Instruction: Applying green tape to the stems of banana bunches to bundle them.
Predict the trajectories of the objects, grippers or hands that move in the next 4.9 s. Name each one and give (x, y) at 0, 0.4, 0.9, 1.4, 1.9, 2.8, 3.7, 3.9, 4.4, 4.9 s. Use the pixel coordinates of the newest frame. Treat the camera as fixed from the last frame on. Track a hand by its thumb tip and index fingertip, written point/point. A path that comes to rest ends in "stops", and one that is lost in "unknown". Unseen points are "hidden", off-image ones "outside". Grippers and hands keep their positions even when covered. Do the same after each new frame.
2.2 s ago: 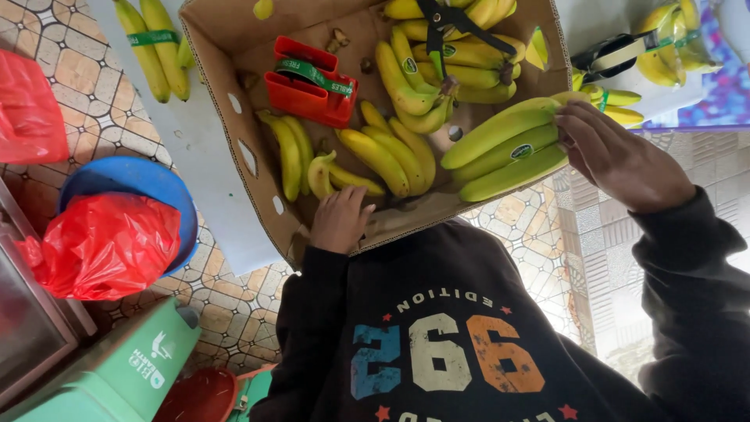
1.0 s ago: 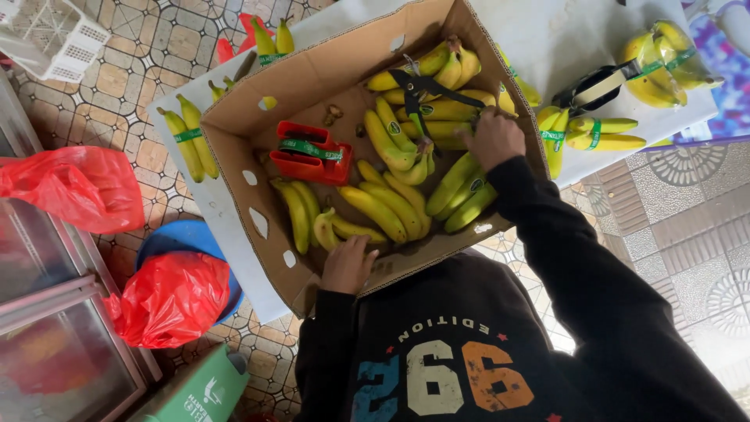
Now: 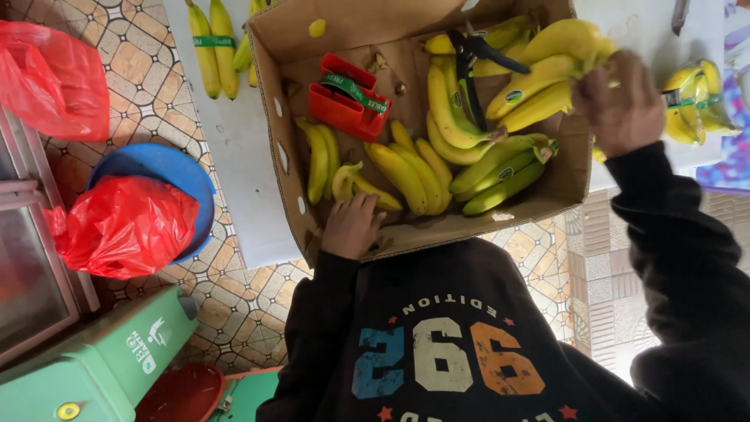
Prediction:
large yellow banana bunch: (545, 76) (571, 133) (438, 216) (391, 239) (411, 257) (349, 202) (350, 220) (352, 220) (373, 223) (405, 231)
black and green pruning shears: (471, 53) (471, 53) (471, 53) (475, 64) (481, 69) (566, 140) (505, 243) (576, 250) (520, 267) (532, 276)
left hand: (383, 214)/(378, 199) (425, 201)/(433, 173) (412, 200)/(433, 175) (381, 225)/(418, 201) (352, 236)/(386, 217) (316, 228)/(323, 178) (349, 246)/(342, 176) (353, 253)/(346, 178) (356, 272)/(343, 185) (395, 304)/(360, 208)
right hand: (580, 68)/(601, 81) (622, 120)/(651, 101) (464, 188)/(454, 147) (499, 87)/(512, 67) (485, 84)/(505, 86) (592, 208)/(581, 161) (498, 270)/(496, 267) (514, 256)/(515, 258) (528, 300)/(503, 265) (569, 343)/(498, 274)

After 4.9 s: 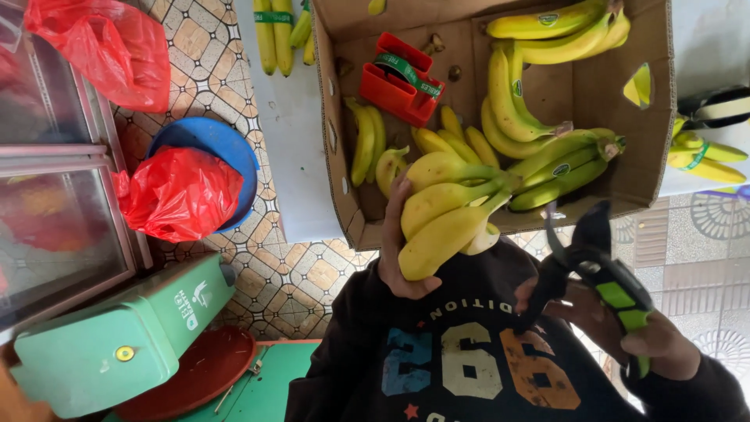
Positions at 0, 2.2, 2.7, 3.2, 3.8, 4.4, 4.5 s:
large yellow banana bunch: (451, 211) (460, 258) (461, 263) (459, 257) (539, 183) (556, 163) (556, 163)
black and green pruning shears: (588, 267) (564, 289) (563, 294) (555, 285) (526, 224) (640, 152) (651, 147)
single yellow banana: hidden hidden hidden hidden (461, 248) (467, 170) (448, 158)
left hand: (434, 283)/(407, 184) (411, 226)/(418, 211) (409, 258)/(410, 226) (443, 317)/(419, 257) (500, 275)/(498, 217) (471, 140)/(475, 136) (461, 134)/(454, 122)
right hand: (623, 343)/(546, 265) (595, 332)/(534, 313) (591, 335)/(539, 311) (570, 322)/(546, 323) (547, 245)/(507, 230) (614, 162)/(610, 163) (619, 165)/(616, 154)

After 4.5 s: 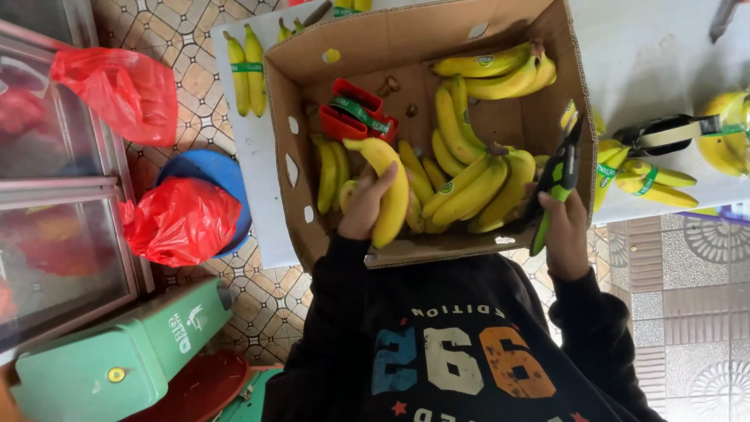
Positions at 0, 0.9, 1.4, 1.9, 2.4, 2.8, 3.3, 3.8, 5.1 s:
large yellow banana bunch: (480, 191) (501, 192) (478, 186) (454, 235) (406, 293) (400, 308) (398, 304) (401, 311) (411, 315)
black and green pruning shears: (559, 178) (637, 245) (646, 238) (606, 244) (536, 275) (515, 321) (496, 309) (490, 316) (494, 311)
single yellow banana: (393, 188) (407, 158) stops
single yellow banana: hidden hidden hidden (477, 240) (431, 310) (427, 324) (421, 322) (426, 327) (444, 326)
left hand: (397, 167)/(397, 156) (498, 195)/(467, 150) (461, 200)/(465, 165) (432, 251)/(491, 237) (361, 296)/(427, 296) (354, 313)/(437, 319) (348, 310)/(435, 319) (350, 318)/(441, 328) (373, 336)/(447, 328)
right hand: (537, 194)/(537, 184) (593, 266)/(624, 230) (608, 281)/(629, 219) (582, 298)/(558, 252) (563, 325)/(510, 272) (570, 354)/(505, 314) (542, 333)/(488, 301) (532, 335)/(485, 309) (532, 329)/(483, 301)

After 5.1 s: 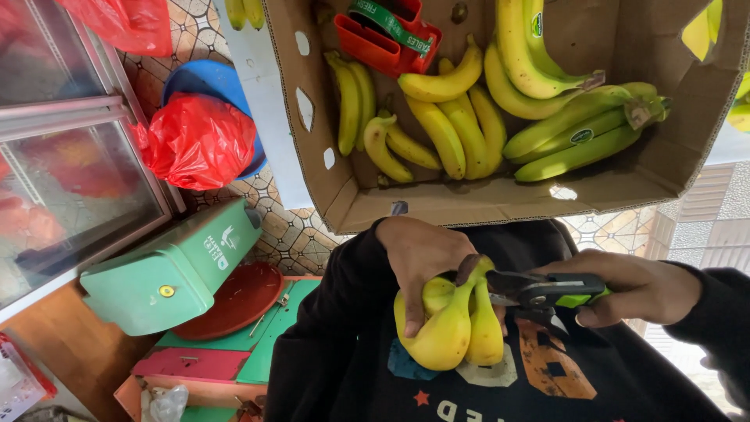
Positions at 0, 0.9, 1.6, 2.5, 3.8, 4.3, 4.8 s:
large yellow banana bunch: (448, 319) (448, 319) (452, 302) (453, 306) (427, 268) (418, 230) (416, 273)
black and green pruning shears: (541, 293) (537, 298) (547, 284) (541, 279) (521, 233) (572, 154) (473, 85)
single yellow banana: (485, 326) (487, 324) (492, 309) (488, 313) (476, 273) (513, 199) (467, 107)
left hand: (402, 336)/(487, 321) (404, 335)/(480, 316) (408, 314)/(481, 302) (411, 315)/(480, 301) (408, 277)/(468, 236) (415, 248)/(444, 201) (365, 332)/(462, 252)
right hand: (586, 321)/(529, 279) (544, 327)/(534, 331) (579, 322)/(544, 313) (555, 308)/(533, 315) (472, 323)/(482, 245) (498, 212)/(511, 180) (465, 118)/(488, 99)

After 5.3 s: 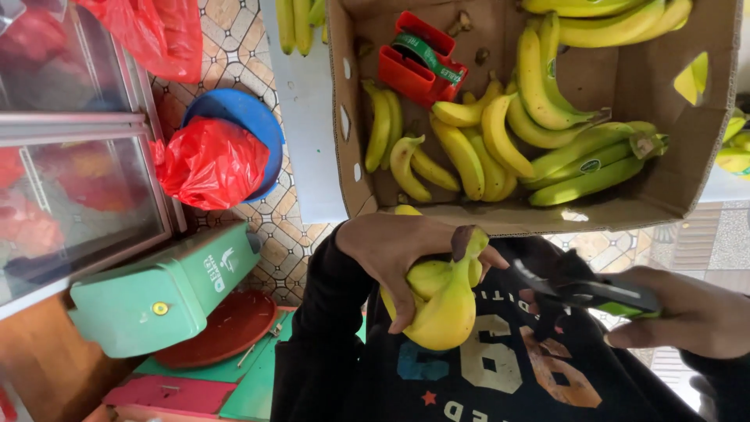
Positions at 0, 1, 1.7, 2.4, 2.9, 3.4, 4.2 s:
large yellow banana bunch: (439, 295) (471, 317) (468, 305) (455, 175) (461, 157) (500, 87) (488, 56)
black and green pruning shears: (580, 293) (590, 287) (566, 292) (541, 180) (550, 143) (628, 149) (512, 169)
long yellow banana: hidden hidden hidden (486, 189) (500, 156) (588, 148) (452, 199)
left hand: (392, 330)/(473, 279) (439, 365)/(520, 280) (446, 359)/(496, 274) (485, 180)/(498, 165) (518, 126)/(507, 132) (539, 56)/(506, 58) (441, 163)/(449, 161)
right hand: (615, 335)/(602, 310) (608, 323)/(563, 285) (582, 333)/(531, 300) (550, 201)/(505, 202) (514, 149)/(515, 144) (605, 143)/(586, 137) (490, 184)/(498, 172)

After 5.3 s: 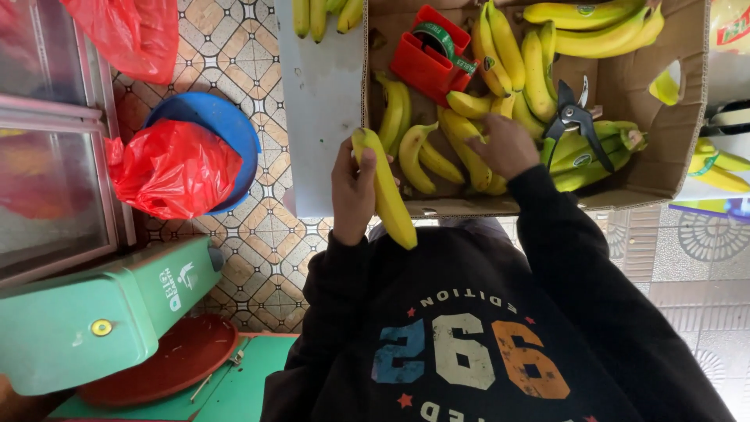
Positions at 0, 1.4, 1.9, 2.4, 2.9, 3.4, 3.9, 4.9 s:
single yellow banana: (502, 110) (502, 110) (502, 110) (502, 110) (502, 110) (502, 110) (502, 110) (583, 122)
long yellow banana: (387, 193) (392, 183) (392, 184) (357, 180) (399, 159) (429, 151) (424, 166) (450, 165)
small curved yellow banana: (410, 157) (414, 173) (413, 178) (418, 166) hidden hidden hidden hidden
left hand: (367, 147)/(370, 134) (379, 131)/(386, 114) (380, 128)/(385, 114) (327, 138)/(341, 127) (417, 134)/(400, 111) (443, 105)/(427, 99) (444, 135)/(421, 126) (472, 133)/(451, 127)
right hand: (471, 143)/(479, 126) (400, 135)/(401, 89) (417, 130)/(410, 112) (410, 135)/(427, 120) (464, 151)/(494, 139) (482, 164)/(502, 137) (523, 80)/(532, 73) (592, 122)/(552, 105)

